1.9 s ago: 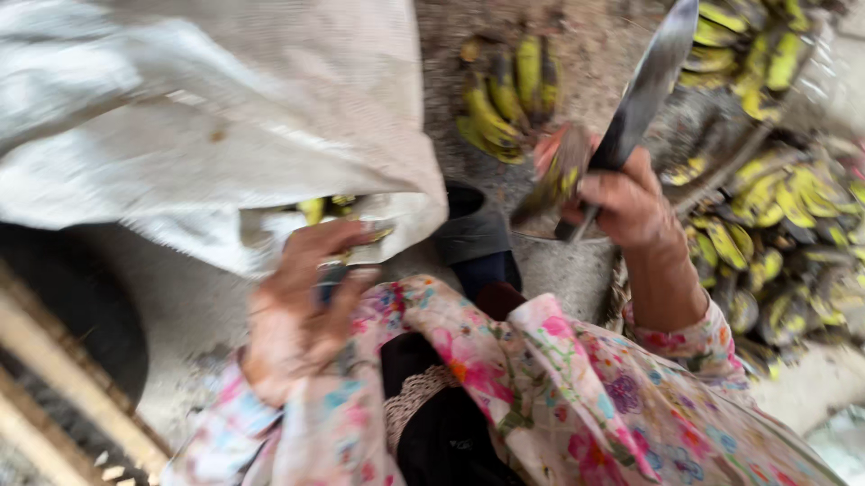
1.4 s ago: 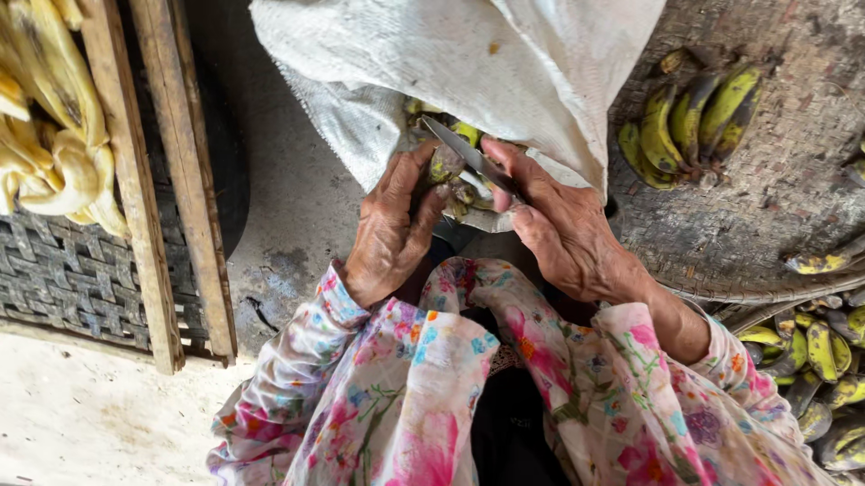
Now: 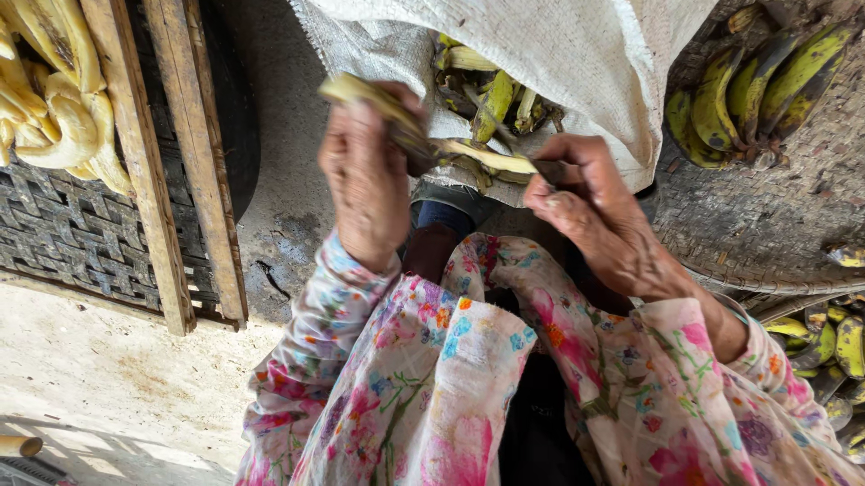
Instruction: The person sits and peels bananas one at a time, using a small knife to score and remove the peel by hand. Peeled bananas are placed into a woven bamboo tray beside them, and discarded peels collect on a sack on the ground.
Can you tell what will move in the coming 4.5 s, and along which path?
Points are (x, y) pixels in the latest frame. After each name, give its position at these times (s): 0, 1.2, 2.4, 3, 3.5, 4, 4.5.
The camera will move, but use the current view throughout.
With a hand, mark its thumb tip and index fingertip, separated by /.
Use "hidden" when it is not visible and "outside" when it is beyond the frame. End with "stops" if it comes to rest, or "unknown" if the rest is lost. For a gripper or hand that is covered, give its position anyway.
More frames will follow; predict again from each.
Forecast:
small dark-handled knife: (547, 170) (530, 138) (587, 93) (693, 73) (496, 172) (455, 185) (439, 173)
brownish green banana: (378, 115) (375, 99) (483, 143) (441, 136) (381, 115) (408, 131) (452, 160)
left hand: (357, 114)/(394, 106) (326, 104)/(348, 70) (490, 170)/(461, 85) (446, 135)/(421, 70) (281, 87)/(341, 39) (324, 92)/(377, 78) (385, 98)/(435, 104)
right hand: (554, 203)/(546, 157) (531, 194)/(531, 132) (552, 139)/(541, 131) (600, 123)/(586, 122) (543, 203)/(530, 165) (521, 214)/(505, 175) (511, 205)/(506, 168)

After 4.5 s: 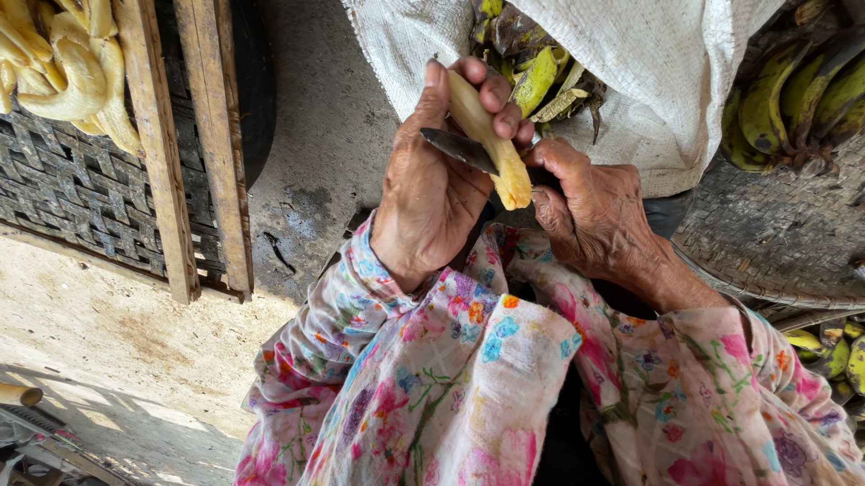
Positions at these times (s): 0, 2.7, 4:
small dark-handled knife: (466, 153) hidden (588, 211)
blackened overripe banana: hidden outside (439, 81)
left hand: (423, 67)/(475, 77) (331, 73)/(304, 36) (433, 50)/(411, 26)
right hand: (537, 191)/(537, 153) outside (609, 256)/(602, 222)

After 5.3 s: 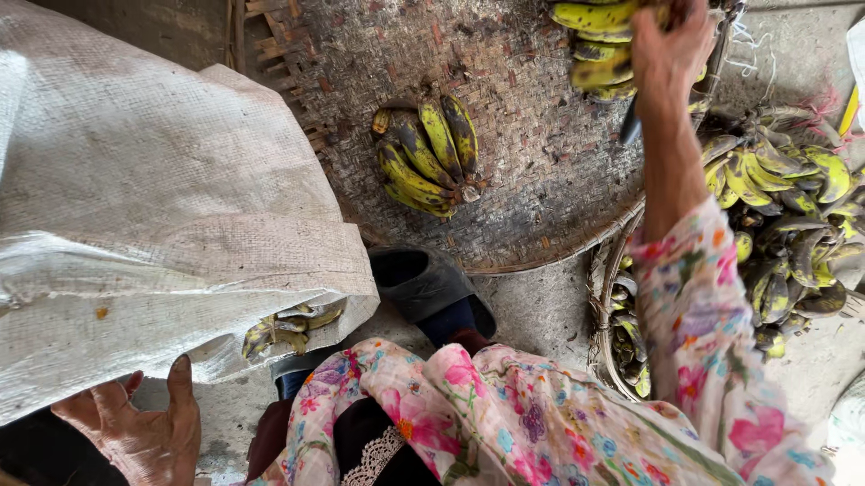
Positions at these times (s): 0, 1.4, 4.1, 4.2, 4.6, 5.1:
left hand: (182, 372)/(95, 344) (212, 379)/(182, 359) (234, 415)/(215, 385) (233, 412)/(214, 382) unknown

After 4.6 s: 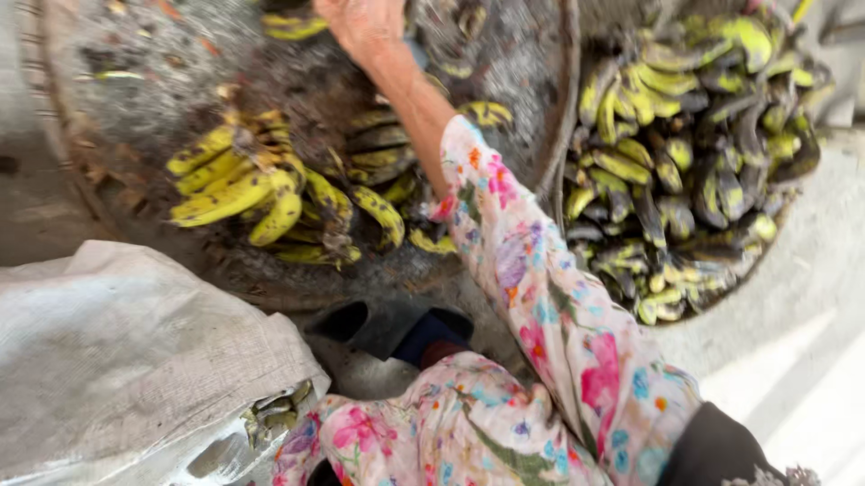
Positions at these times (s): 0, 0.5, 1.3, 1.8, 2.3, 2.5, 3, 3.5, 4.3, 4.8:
small dark-handled knife: hidden (319, 114) (363, 167) (393, 204) (238, 406) (234, 455) (215, 446) (237, 385) (261, 404) (268, 388)
spotted yellow-green banana bunch: hidden (326, 80) (350, 46) stops
black-spotted yellow banana: (484, 113) (484, 113) (481, 109) (350, 256) (203, 443) (228, 429) (223, 475) outside outside (228, 477)

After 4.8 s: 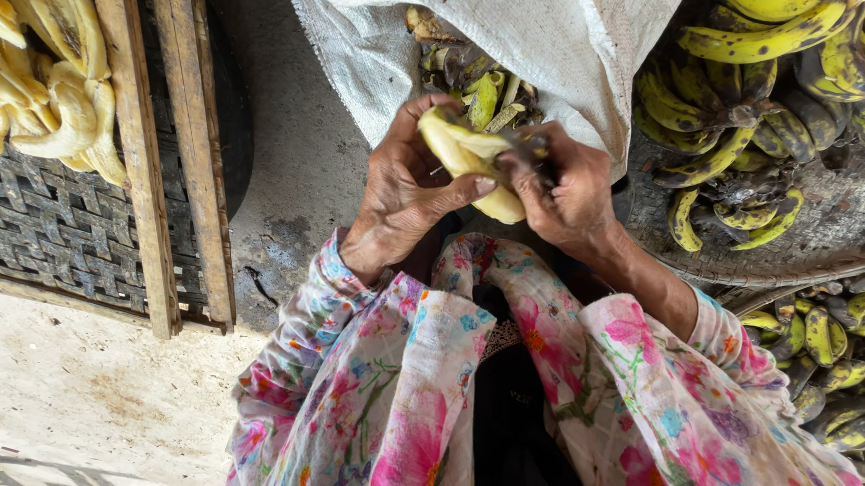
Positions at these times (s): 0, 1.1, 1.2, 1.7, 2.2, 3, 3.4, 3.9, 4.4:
small dark-handled knife: (524, 151) hidden hidden (423, 180) (392, 166) (394, 153) (405, 115) (406, 102) (407, 90)
black-spotted yellow banana: (469, 165) (348, 108) (347, 101) (319, 101) (344, 121) (406, 152) (435, 146) (440, 125) (455, 127)
left hand: (488, 191)/(465, 113) (294, 85)/(311, 42) (278, 78)/(304, 38) (240, 87)/(256, 50) (272, 97)/(296, 72) (333, 87)/(374, 81) (364, 91)/(407, 80) (375, 88)/(411, 70) (366, 90)/(406, 61)
right hand: (508, 160)/(516, 142) (514, 145)/(529, 82) (512, 151)/(517, 84) (477, 209)/(463, 169) (467, 197)/(453, 166) (459, 183)/(459, 149) (463, 170)/(468, 128) (468, 148)/(466, 108) (459, 151)/(454, 106)

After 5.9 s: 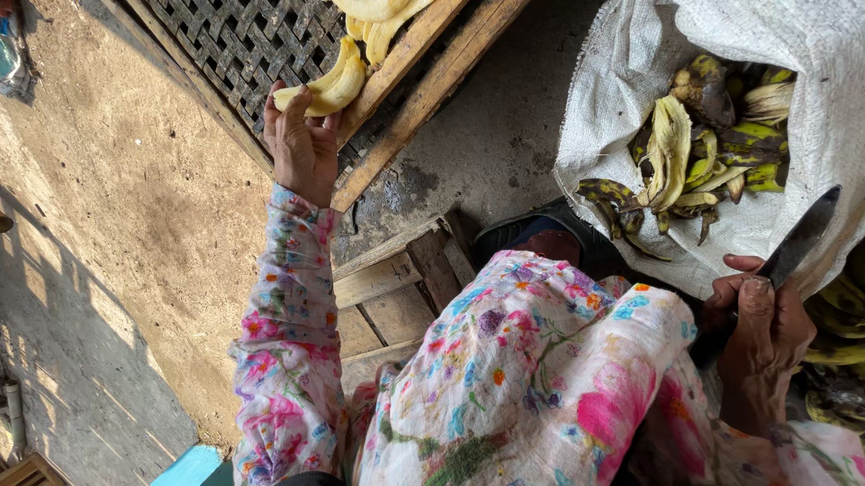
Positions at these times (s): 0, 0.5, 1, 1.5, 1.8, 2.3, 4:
small dark-handled knife: (795, 246) (801, 246) (810, 261) (786, 259) (785, 262) (788, 261) (829, 411)
black-spotted yellow banana: (328, 86) (321, 110) (302, 99) (325, 89) (312, 87) (314, 92) hidden
left hand: (300, 92)/(279, 79) (302, 126)/(269, 107) (252, 115)/(244, 98) (294, 74)/(302, 13) (304, 98)/(305, 55) (285, 108)/(267, 87) (427, 132)/(431, 103)
right hand: (759, 277)/(733, 268) (761, 280)/(733, 272) (767, 286)/(738, 280) (752, 287)/(734, 287) (750, 291)/(732, 292) (751, 290)/(732, 290) (815, 384)/(810, 373)

